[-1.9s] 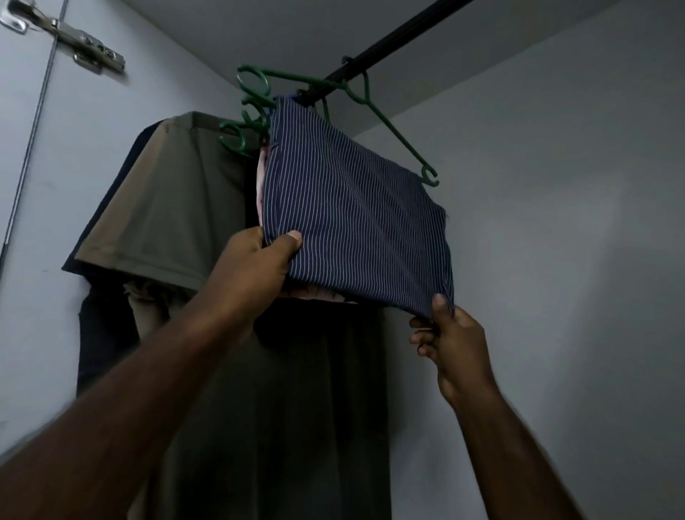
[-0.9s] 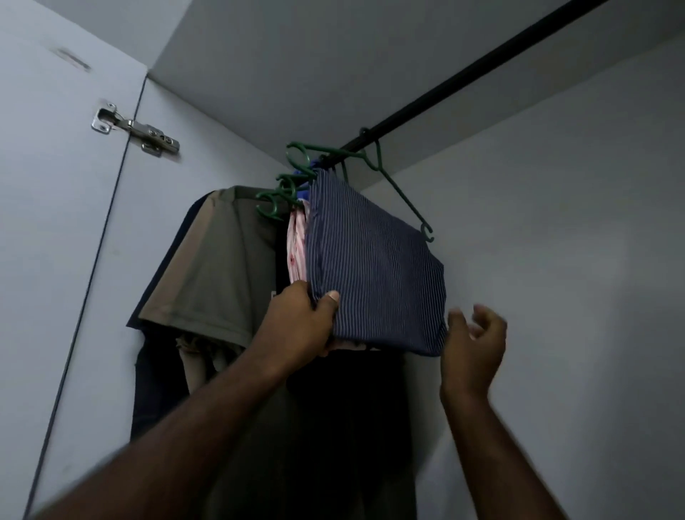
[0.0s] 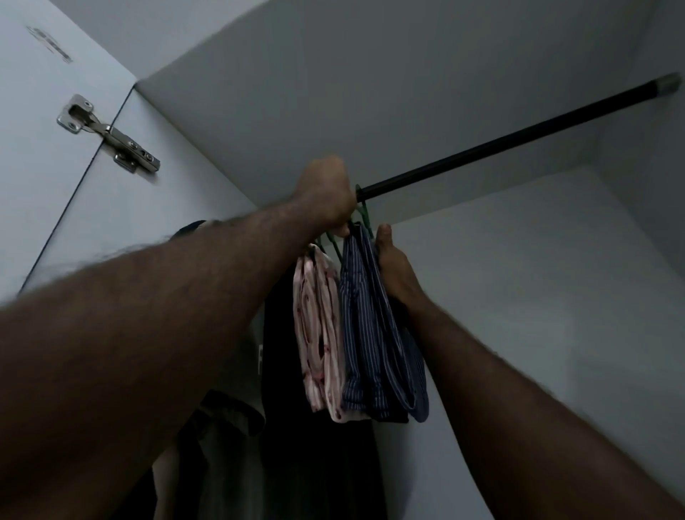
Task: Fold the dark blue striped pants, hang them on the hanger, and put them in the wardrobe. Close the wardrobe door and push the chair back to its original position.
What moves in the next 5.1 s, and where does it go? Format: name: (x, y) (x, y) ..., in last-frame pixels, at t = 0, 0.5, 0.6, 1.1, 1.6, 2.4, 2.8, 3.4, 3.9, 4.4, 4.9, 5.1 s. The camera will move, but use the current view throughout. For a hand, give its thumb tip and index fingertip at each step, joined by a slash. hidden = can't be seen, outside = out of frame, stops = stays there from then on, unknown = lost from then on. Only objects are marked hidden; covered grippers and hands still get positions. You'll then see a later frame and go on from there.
dark blue striped pants: (377, 327) (359, 326) (355, 329) (353, 318) (346, 377) stops
green plastic hanger: (363, 212) (340, 214) (336, 215) (335, 207) stops
left hand: (345, 199)/(340, 208) (315, 190)/(309, 207) (311, 193)/(304, 209) (316, 258)/(299, 278) outside unknown
right hand: (381, 219)/(353, 244) (352, 243)/(350, 268) (346, 244)/(341, 269) (345, 323)/(345, 326) outside unknown

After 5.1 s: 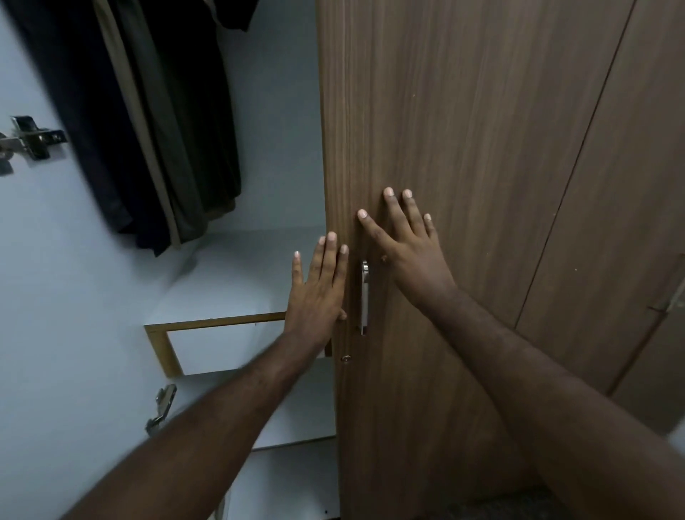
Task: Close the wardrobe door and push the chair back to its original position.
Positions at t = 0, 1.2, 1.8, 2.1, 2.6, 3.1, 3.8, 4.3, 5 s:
wooden wardrobe door: (439, 225) (446, 249) stops
wooden wardrobe door: (48, 332) (48, 332) (48, 332) (48, 332) outside (3, 244) (195, 266) (189, 237) (193, 249)
left hand: (345, 318)/(335, 243) (292, 388)/(280, 342) outside unknown
right hand: (393, 255)/(367, 206) (343, 323)/(341, 288) outside outside unknown

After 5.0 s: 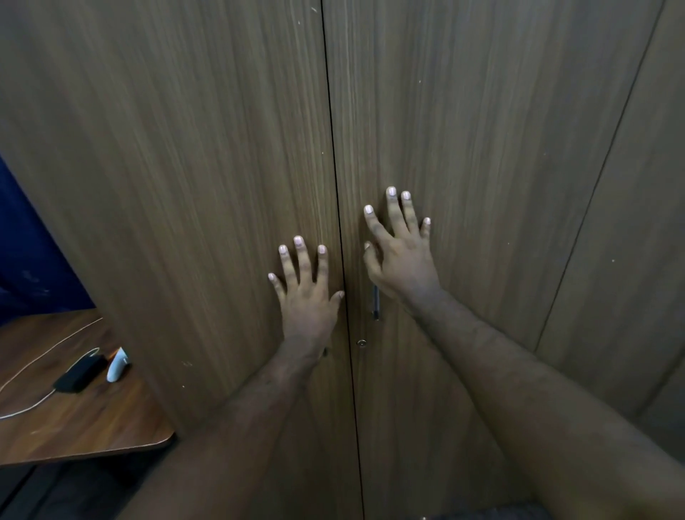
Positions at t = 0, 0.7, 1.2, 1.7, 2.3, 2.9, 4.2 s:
left hand: (339, 297)/(318, 250) (391, 405)/(385, 331) outside unknown
right hand: (369, 246)/(370, 209) (416, 389)/(454, 330) outside unknown

